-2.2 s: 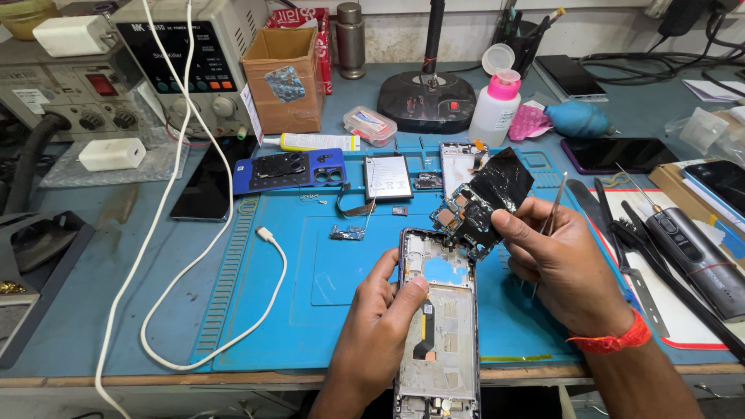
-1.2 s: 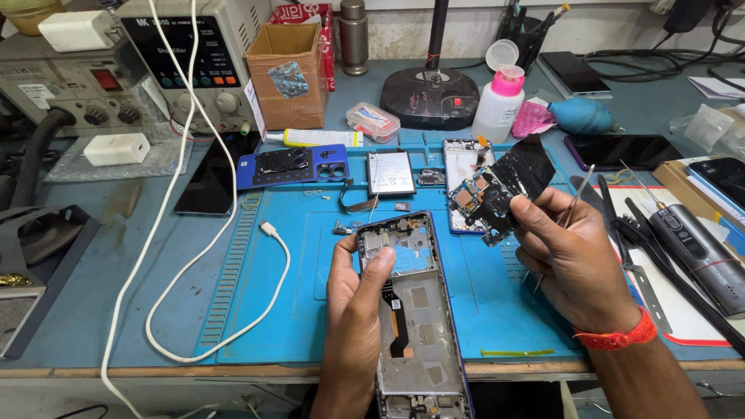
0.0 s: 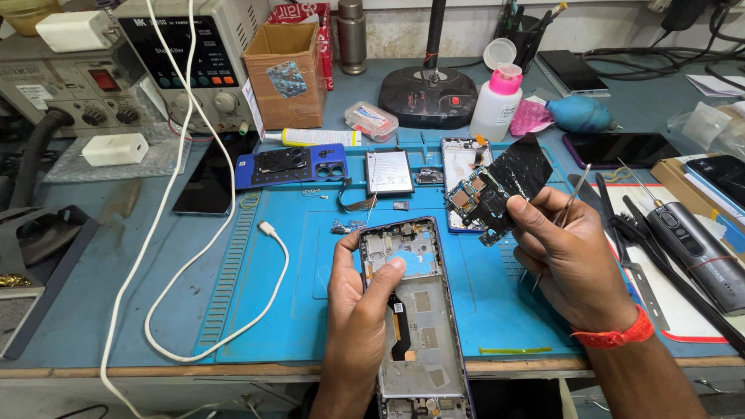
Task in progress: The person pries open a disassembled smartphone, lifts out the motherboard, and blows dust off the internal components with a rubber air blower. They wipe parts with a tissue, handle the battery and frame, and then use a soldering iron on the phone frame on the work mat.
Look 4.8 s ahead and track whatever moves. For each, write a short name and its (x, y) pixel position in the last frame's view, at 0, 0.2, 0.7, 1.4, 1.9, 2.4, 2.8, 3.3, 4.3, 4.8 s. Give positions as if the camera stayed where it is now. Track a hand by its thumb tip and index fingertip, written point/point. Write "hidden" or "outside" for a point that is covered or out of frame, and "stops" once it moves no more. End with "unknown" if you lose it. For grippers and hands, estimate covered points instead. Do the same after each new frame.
open phone frame with flex cable: (414, 317) (415, 317) (417, 315) (430, 301) (405, 267) (402, 289) (403, 295) stops
motherboard with black film: (496, 191) (495, 192) (494, 194) (494, 192) (496, 193) (493, 193) (493, 195) (490, 199) (473, 213) (475, 216)
metal tweezers: (562, 222) (562, 222) (561, 222) (560, 221) (561, 222) (559, 221) (558, 223) (555, 223) (538, 228) (528, 226)
left hand: (395, 261)/(382, 227) (394, 262)/(381, 227) (391, 264)/(370, 221) (393, 268)/(360, 219) (366, 277)/(327, 222) (361, 338)/(318, 281) (343, 357)/(289, 292) (329, 363)/(293, 296) (477, 279)/(440, 190) (482, 279)/(431, 180)

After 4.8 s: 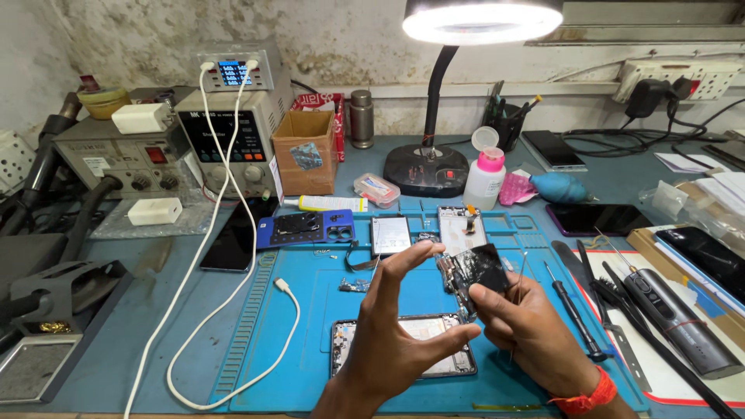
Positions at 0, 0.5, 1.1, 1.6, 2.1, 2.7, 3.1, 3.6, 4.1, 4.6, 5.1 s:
motherboard with black film: (470, 275) (398, 241) (383, 244) (418, 268) (418, 267) (402, 259) (401, 259) (397, 252) (401, 261) stops
metal tweezers: (519, 285) (495, 282) (450, 295) (453, 293) (454, 294) (511, 296) (512, 297) (511, 313) stops
blue rubber air blower: (560, 187) (560, 187) (560, 187) (560, 187) (560, 187) (560, 187) (560, 187) (560, 187) (557, 186) (573, 122) (480, 209)
left hand: (475, 334)/(426, 243) (366, 222)/(403, 196) (341, 219)/(403, 205) (444, 308)/(413, 214) (445, 307)/(409, 211) (443, 288)/(408, 219) (443, 287)/(407, 219) (435, 270)/(403, 215) (365, 221)/(422, 222) (369, 218)/(425, 214) (376, 223)/(422, 216)
right hand: (479, 288)/(480, 297) (471, 285)/(459, 273) (450, 307)/(448, 295) (456, 307)/(452, 294) (456, 306)/(452, 292) (504, 305)/(513, 275) (511, 305)/(514, 269) (534, 278)/(543, 249) (553, 202)/(559, 157) (567, 132)/(569, 113) (463, 242)/(482, 182)

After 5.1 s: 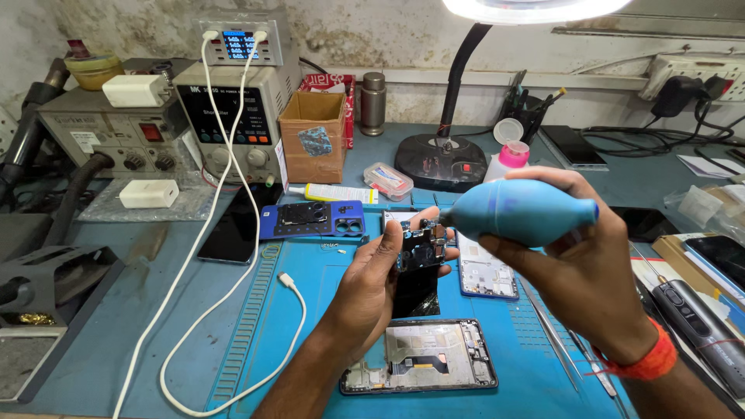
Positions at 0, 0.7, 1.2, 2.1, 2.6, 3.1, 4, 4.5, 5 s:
blue rubber air blower: (519, 213) (518, 220) (523, 224) (527, 217) (551, 205) (541, 216) (569, 245) (585, 251) (585, 251)
left hand: (391, 219)/(437, 213) (392, 220)/(435, 213) (393, 219)/(437, 213) (393, 223)/(437, 219) (392, 224)/(438, 219) (390, 225)/(434, 219) (373, 221)/(416, 214) (373, 216)/(415, 209) (380, 218)/(421, 210)
right hand: (485, 244)/(509, 180) (486, 240)/(511, 188) (484, 227)/(509, 189) (484, 236)/(508, 196) (481, 241)/(517, 178) (474, 242)/(503, 200) (572, 250)/(582, 223) (710, 322)/(704, 306) (716, 264)/(714, 264)

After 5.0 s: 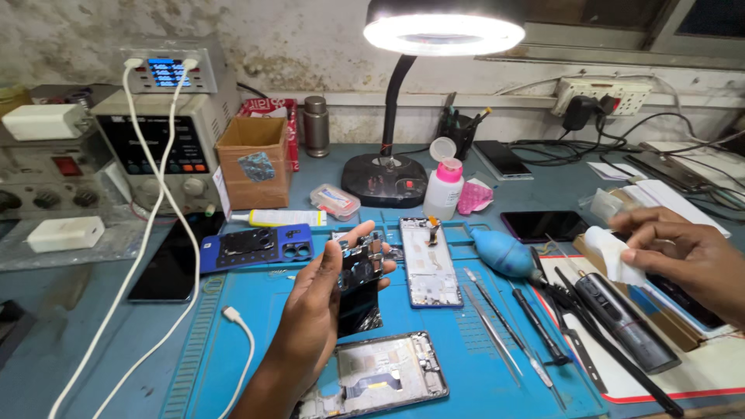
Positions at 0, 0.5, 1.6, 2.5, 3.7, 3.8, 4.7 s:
motherboard with black film: (361, 277) (360, 279) (363, 283) (367, 291) (368, 290) (368, 290) (367, 284)
white tissue: (613, 255) (475, 259) (432, 241) (424, 251) (431, 242) stops
left hand: (329, 240)/(370, 228) (330, 243)/(371, 231) (330, 244)/(379, 241) (351, 256)/(397, 255) (341, 252)/(389, 253) (341, 252)/(389, 254) (343, 247)/(386, 244)
right hand: (624, 254)/(623, 254) (489, 255)/(491, 255) (418, 237)/(417, 228) (400, 250)/(393, 251) (410, 244)/(409, 228) (408, 248)/(408, 236) (410, 243)/(412, 235)

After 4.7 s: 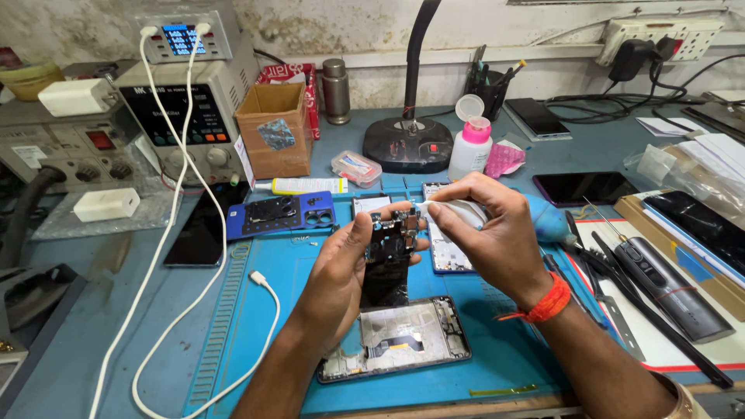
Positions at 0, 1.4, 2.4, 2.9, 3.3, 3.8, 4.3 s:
motherboard with black film: (389, 250) (392, 248) (403, 244) (393, 250) (393, 250) (401, 244) (401, 244)
white tissue: (458, 213) (451, 226) (457, 220) (444, 232) (453, 226) (442, 235) (436, 247)
left hand: (363, 214)/(408, 210) (376, 224)/(399, 216) (395, 249)/(409, 224) (371, 231)/(399, 221) (361, 223)/(398, 223) (393, 248)/(402, 228) (392, 244)/(403, 221)
right hand: (434, 209)/(436, 201) (424, 233)/(422, 211) (436, 214)/(428, 214) (414, 231)/(417, 216) (428, 229)/(430, 211) (415, 237)/(421, 230) (409, 249)/(416, 229)

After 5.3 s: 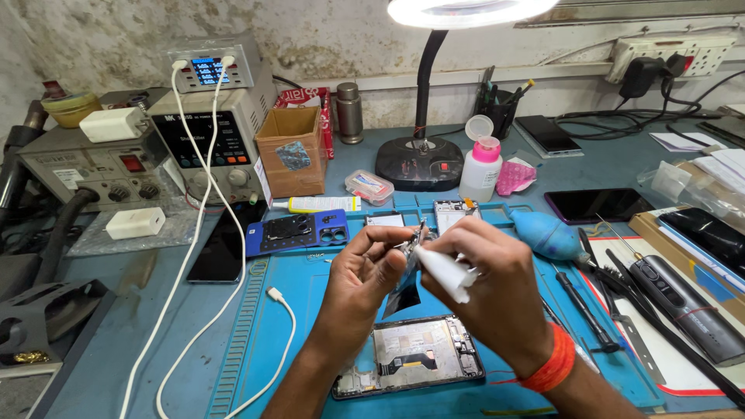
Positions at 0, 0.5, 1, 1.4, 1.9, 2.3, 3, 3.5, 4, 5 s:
motherboard with black film: (409, 261) (401, 271) (404, 270) (413, 248) (422, 262) (402, 257) (411, 258) (410, 249) (412, 251) (393, 244)
white tissue: (446, 271) (487, 253) (457, 250) (454, 251) (470, 262) (461, 260) (463, 243) (472, 238) (466, 252) (476, 260)
left hand: (396, 254)/(411, 235) (356, 228)/(401, 232) (369, 236)/(405, 237) (414, 270)/(416, 238) (442, 309)/(430, 255) (378, 252)/(404, 234) (426, 289)/(424, 248) (411, 280)/(415, 237) (421, 285)/(418, 240) (423, 274)/(403, 228)
right hand: (423, 269)/(432, 249) (462, 253)/(468, 239) (432, 250)/(433, 235) (425, 249)/(426, 237) (453, 257)/(444, 265) (433, 251)/(435, 233) (443, 248)/(435, 253) (460, 231)/(449, 224) (435, 246)/(436, 229) (472, 258)/(452, 265)

